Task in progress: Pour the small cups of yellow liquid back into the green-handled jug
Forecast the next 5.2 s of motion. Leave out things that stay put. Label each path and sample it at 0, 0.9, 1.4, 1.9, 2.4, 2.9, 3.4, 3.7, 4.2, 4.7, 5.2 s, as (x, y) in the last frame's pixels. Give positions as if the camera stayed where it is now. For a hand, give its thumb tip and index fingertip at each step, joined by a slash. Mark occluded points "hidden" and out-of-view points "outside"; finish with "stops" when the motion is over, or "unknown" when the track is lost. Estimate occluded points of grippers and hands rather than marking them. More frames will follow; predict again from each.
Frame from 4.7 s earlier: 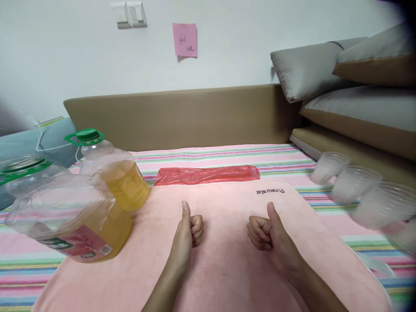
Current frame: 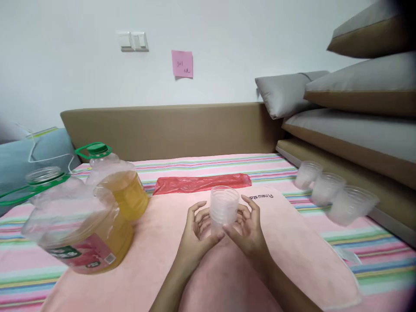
stack of clear plastic cups: (224, 209) (224, 217) (233, 222) (234, 226) (234, 224) (234, 225) (232, 229) (233, 231) (232, 230) (204, 211) (190, 203)
single clear plastic cup: hidden hidden hidden hidden hidden hidden (241, 212) (273, 193) (255, 211) (243, 218) (236, 226)
left hand: (222, 229)/(204, 204) (226, 230)/(205, 203) (235, 239)/(214, 206) (234, 242)/(212, 206) (235, 233)/(215, 211) (234, 232)/(215, 209) (240, 243)/(214, 209) (241, 255)/(212, 208) (239, 248)/(214, 207) (212, 222)/(189, 197) (200, 213)/(174, 196)
right hand: (224, 223)/(241, 196) (240, 215)/(248, 185) (244, 223)/(250, 189) (238, 231)/(244, 195) (236, 232)/(241, 195) (236, 234)/(243, 195) (243, 222)/(257, 187) (284, 201)/(311, 172) (251, 210)/(266, 188) (239, 221)/(248, 195) (231, 234)/(235, 202)

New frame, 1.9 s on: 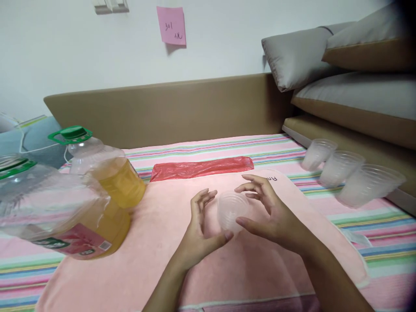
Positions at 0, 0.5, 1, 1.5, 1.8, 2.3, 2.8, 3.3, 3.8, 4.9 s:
stack of clear plastic cups: (231, 213) (231, 211) (231, 212) (229, 216) (230, 217) (229, 216) (199, 197) (183, 190) (191, 194) (404, 166)
single clear plastic cup: hidden hidden hidden (239, 199) (277, 176) (256, 195) (241, 204) (234, 212) (230, 213) (230, 213)
left hand: (231, 230)/(208, 192) (232, 220)/(211, 197) (230, 219)/(211, 196) (237, 230)/(210, 195) (239, 241)/(208, 194) (237, 234)/(210, 193) (208, 209)/(182, 183) (194, 200)/(165, 182) (198, 207)/(174, 181) (176, 189)/(178, 200)
right hand: (235, 219)/(243, 179) (233, 219)/(240, 180) (233, 222)/(241, 179) (240, 209)/(258, 169) (291, 185)/(330, 148) (251, 195)/(268, 171) (238, 207)/(248, 179) (228, 220)/(233, 187) (224, 221)/(237, 179) (373, 185)/outside

